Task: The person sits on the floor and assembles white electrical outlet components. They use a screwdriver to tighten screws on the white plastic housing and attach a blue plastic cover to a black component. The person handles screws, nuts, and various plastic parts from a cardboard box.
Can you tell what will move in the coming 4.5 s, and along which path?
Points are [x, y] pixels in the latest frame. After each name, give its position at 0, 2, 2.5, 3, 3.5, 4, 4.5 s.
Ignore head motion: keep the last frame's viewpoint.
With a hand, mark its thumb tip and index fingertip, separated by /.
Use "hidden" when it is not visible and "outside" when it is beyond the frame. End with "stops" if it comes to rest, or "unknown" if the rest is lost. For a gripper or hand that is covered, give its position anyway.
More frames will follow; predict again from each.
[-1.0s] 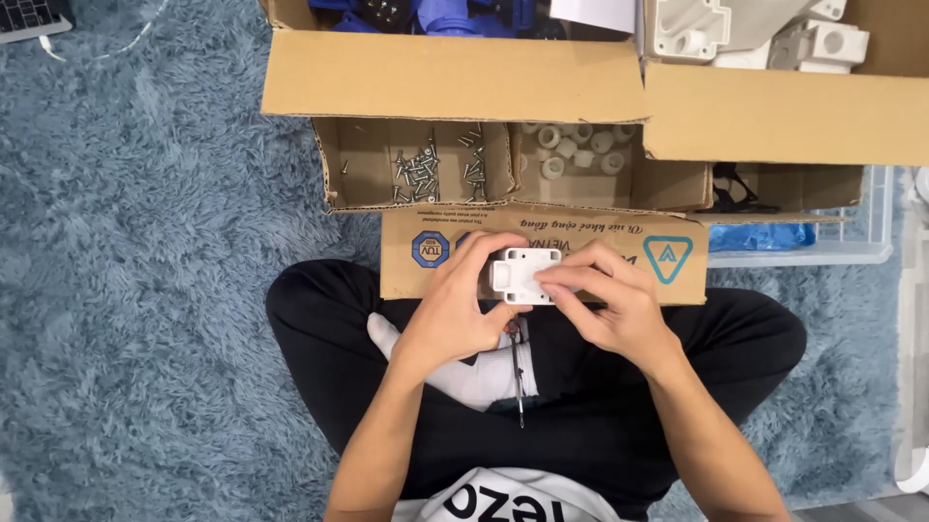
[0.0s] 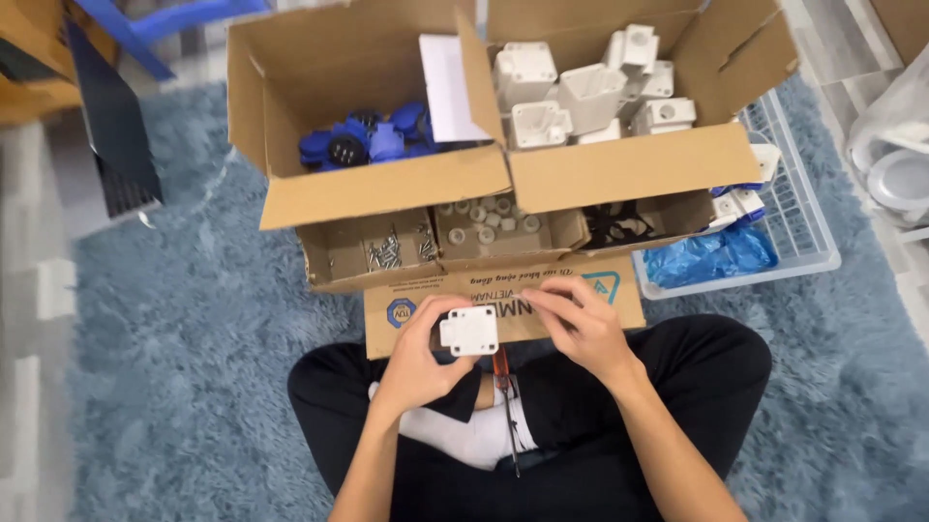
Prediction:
white plastic housing: [470, 331] [651, 103] stops
white socket with blue cover: hidden [668, 198] [688, 192] [678, 294] [521, 313] stops
right hand: [537, 300]/[525, 295] [628, 195]/[623, 172] [675, 210]/[692, 176] [660, 313]/[711, 276] [516, 336]/[536, 288] stops

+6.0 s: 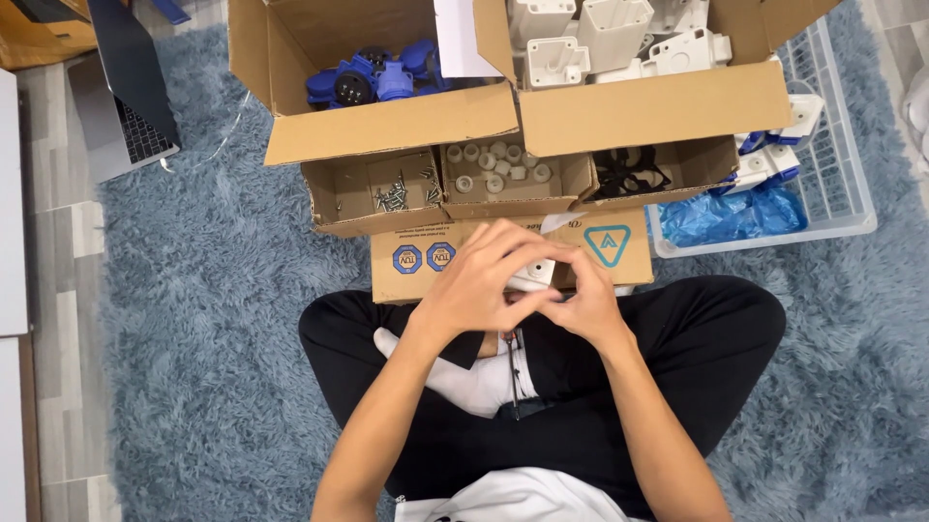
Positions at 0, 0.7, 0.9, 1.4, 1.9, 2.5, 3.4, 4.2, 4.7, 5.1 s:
white socket with blue cover: [531, 273] [525, 268] [527, 267] [524, 268] [525, 268] [524, 270] [526, 268] [524, 271] [503, 261] [513, 271]
orange-handled screwdriver: [512, 357] [512, 357] [512, 357] [512, 357] [512, 357] [512, 357] [510, 381] [662, 364] [642, 338] [636, 336]
small white threaded cap: hidden [504, 230] [467, 223] [452, 203] [476, 187] hidden hidden hidden hidden hidden
left hand: [558, 294]/[564, 255] [508, 239]/[506, 235] [447, 213]/[490, 209] [464, 207]/[444, 194] [483, 198]/[487, 197] [457, 244]/[456, 244] [471, 431]/[479, 444] [508, 298]/[541, 295] [492, 300]/[500, 240] [517, 306]/[495, 257]
right hand: [527, 290]/[547, 259] [521, 293]/[545, 250] [520, 293]/[545, 249] [519, 294]/[544, 249] [519, 294]/[543, 251] [517, 296]/[542, 252] [558, 371]/[562, 336] [706, 395]/[700, 369] [701, 369]/[695, 353] [694, 362]/[686, 348]

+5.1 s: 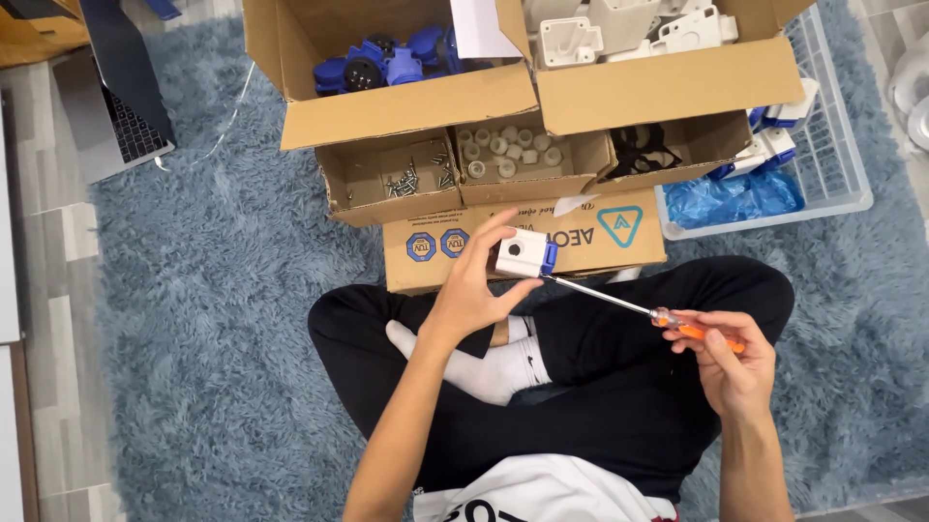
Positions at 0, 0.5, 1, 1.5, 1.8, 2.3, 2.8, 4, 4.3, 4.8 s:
right hand: [710, 334]/[701, 321] [710, 329]/[700, 318] [698, 320]/[689, 307] [691, 334]/[698, 305] [696, 315]/[687, 303] [716, 297]/[685, 296] [689, 329]/[702, 296] [697, 326]/[703, 306] [709, 301]/[686, 303] [691, 326]/[703, 298]

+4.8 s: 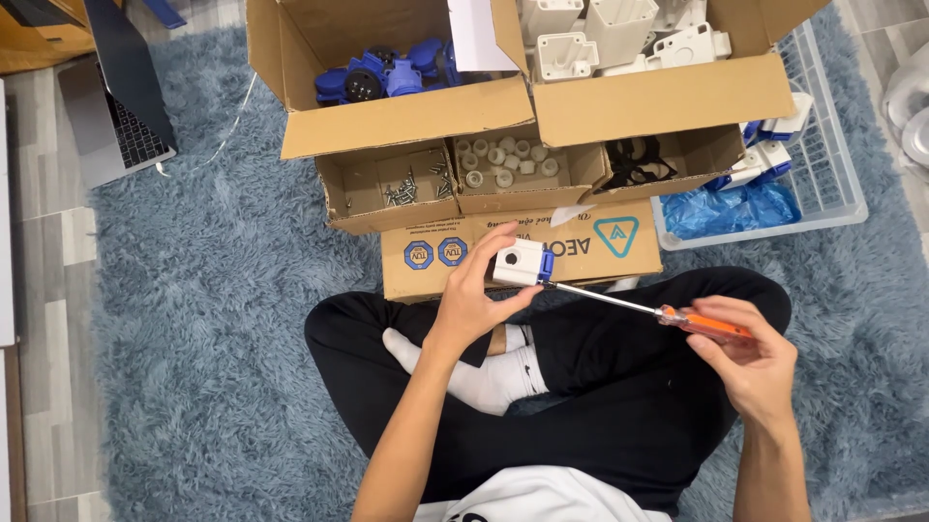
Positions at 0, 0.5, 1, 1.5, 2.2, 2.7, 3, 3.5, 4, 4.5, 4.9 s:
white socket with blue cover: [523, 262] [523, 261] [523, 262] [522, 261] [521, 257] [537, 248] [541, 257] [533, 260] stops
orange-handled screwdriver: [655, 312] [655, 310] [657, 312] [655, 312] [664, 311] [706, 306] [749, 343] [717, 376] [714, 302] [709, 268] [722, 265]
small metal screw: hidden hidden hidden [550, 283] [563, 283] [546, 298] [533, 309] [504, 336] [454, 203] [423, 198] hidden
left hand: [539, 288]/[514, 243] [540, 286]/[514, 241] [541, 285]/[514, 242] [538, 282]/[518, 236] [548, 281]/[522, 234] [561, 276]/[574, 273] [559, 301]/[566, 295] [485, 350]/[490, 343] [443, 228]/[448, 227] [410, 212]/[415, 208] [385, 205]/[384, 195]
right hand: [693, 340]/[704, 312] [696, 340]/[713, 317] [700, 335]/[711, 314] [702, 325]/[700, 312] [703, 338]/[712, 328] [752, 337]/[756, 325] [826, 393]/[817, 375] [799, 437]/[820, 407] [781, 351]/[811, 331] [760, 313]/[786, 299] [762, 308]/[782, 297]

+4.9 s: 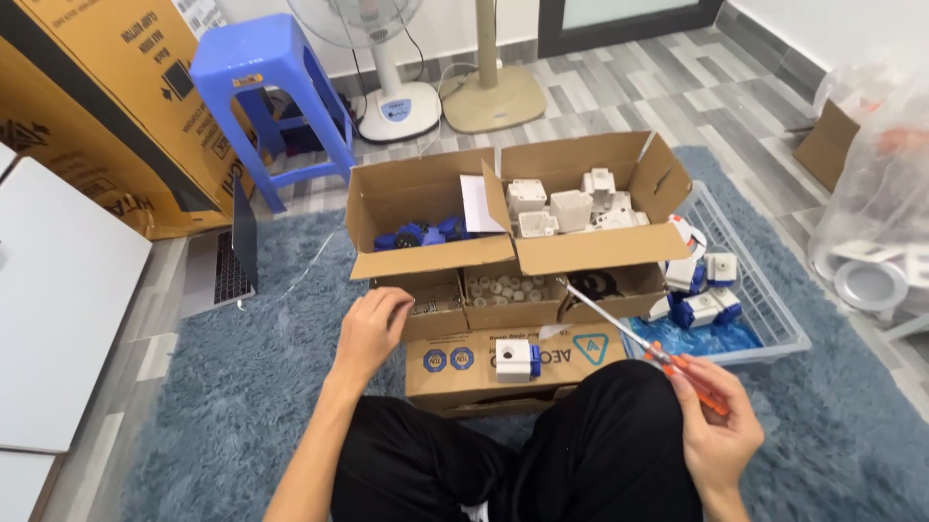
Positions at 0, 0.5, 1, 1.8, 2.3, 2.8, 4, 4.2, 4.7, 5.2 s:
white socket with blue cover: [517, 360] [517, 360] [517, 360] [517, 360] [513, 354] [503, 347] stops
orange-handled screwdriver: [644, 345] [663, 352] [662, 348] [708, 357] [652, 353] [621, 349] [611, 362] stops
left hand: [408, 307]/[408, 301] [419, 301]/[423, 297] [418, 298]/[421, 295] [495, 358]/[486, 331] [529, 374]/[513, 325] [508, 356]/[504, 331] [524, 363]/[518, 333] stops
right hand: [680, 376]/[690, 367] [693, 387]/[707, 380] [688, 382]/[703, 379] [741, 386]/[758, 382] [704, 354]/[704, 349] [668, 343]/[667, 338] [654, 348]/[648, 352] [650, 356]/[650, 355] [642, 372]/[643, 357] [645, 362]/[644, 352]

